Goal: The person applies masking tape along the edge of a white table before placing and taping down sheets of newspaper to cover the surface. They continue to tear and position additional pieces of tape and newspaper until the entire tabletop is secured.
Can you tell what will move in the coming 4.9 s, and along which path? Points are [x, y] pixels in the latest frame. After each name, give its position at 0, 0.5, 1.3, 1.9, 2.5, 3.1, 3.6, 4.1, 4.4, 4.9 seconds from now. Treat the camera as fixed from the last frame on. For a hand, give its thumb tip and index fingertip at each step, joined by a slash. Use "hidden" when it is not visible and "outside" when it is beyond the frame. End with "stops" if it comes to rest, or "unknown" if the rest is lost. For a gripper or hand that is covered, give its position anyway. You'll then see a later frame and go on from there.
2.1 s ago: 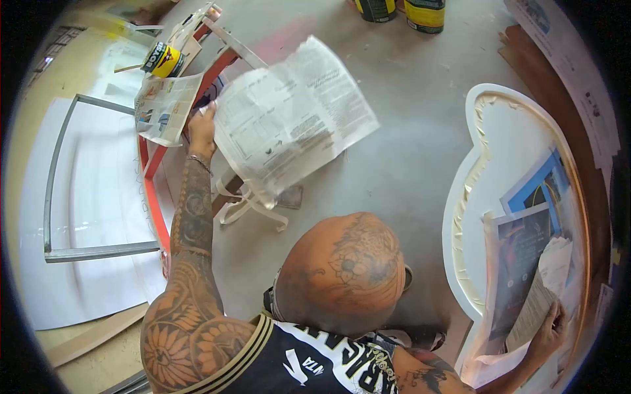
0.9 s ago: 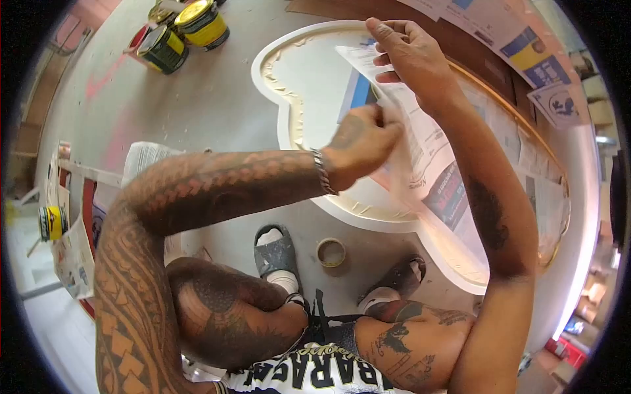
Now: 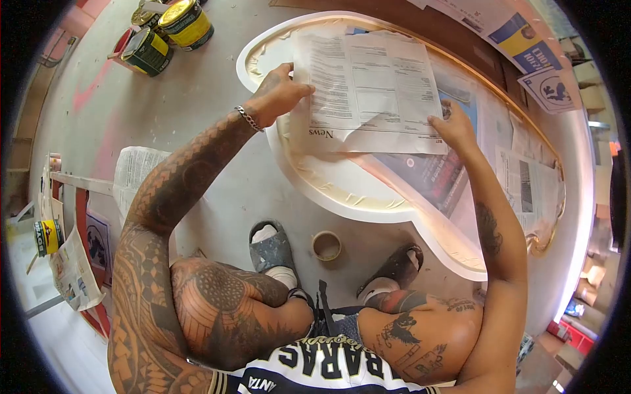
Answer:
left hand: [313, 85]/[304, 72] [307, 86]/[295, 70] [309, 69]/[307, 68] [309, 69]/[307, 66] [305, 67]/[304, 63] [305, 70]/[304, 61] [303, 72]/[304, 65] [303, 73]/[303, 68] [303, 73]/[304, 68] [311, 77]/[310, 75]
right hand: [433, 115]/[443, 100] [449, 127]/[447, 130] [440, 129]/[438, 130] [439, 128]/[443, 124] [440, 125]/[443, 120] [440, 127]/[444, 122] [440, 125]/[444, 121] [440, 126]/[444, 122] [440, 126]/[444, 122] [447, 133]/[448, 125]

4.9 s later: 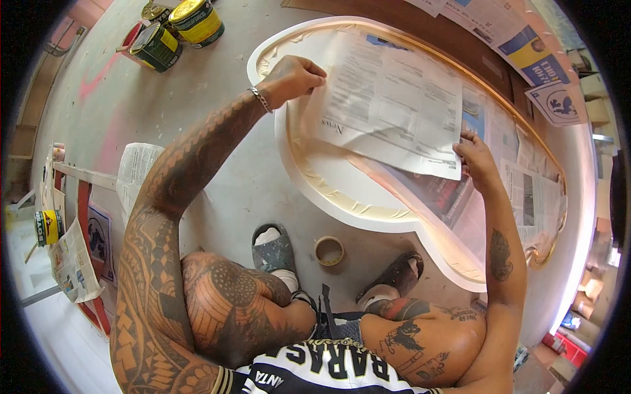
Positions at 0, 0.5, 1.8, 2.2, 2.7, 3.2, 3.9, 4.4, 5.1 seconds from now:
newspaper page headed News: [391, 106] [446, 152] [399, 127] [400, 127] [401, 128] [401, 128] [400, 130] [384, 139] [361, 131]
torn piece of newspaper: hidden hidden hidden hidden hidden hidden hidden [432, 115] [441, 170]
left hand: [323, 83]/[323, 80] [401, 129]/[399, 122] [393, 86]/[394, 71] [399, 79]/[402, 67] stops
right hand: [455, 146]/[457, 137] [495, 192]/[488, 171] [452, 94]/[452, 94] [451, 79]/[452, 80] [444, 100]/[446, 94] [442, 85]/[444, 82] [449, 102]/[452, 98] [458, 139]/[462, 133] [485, 211]/[485, 200]

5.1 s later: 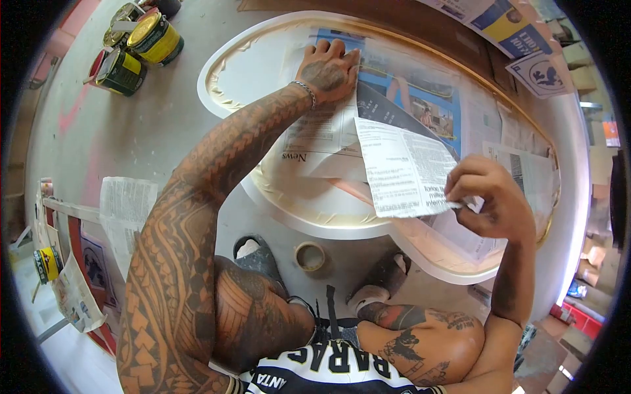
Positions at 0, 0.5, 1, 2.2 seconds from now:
newspaper page headed News: [323, 133] [322, 105] [320, 103] [317, 112]
torn piece of newspaper: [406, 169] [421, 142] [439, 231] [472, 164]
left hand: [353, 70]/[356, 54] [342, 121]/[348, 96] [341, 140]/[349, 111] [289, 88]/[275, 61]
right hand: [462, 211]/[461, 200] [470, 169]/[468, 159] [518, 282]/[519, 251] [486, 107]/[494, 91]

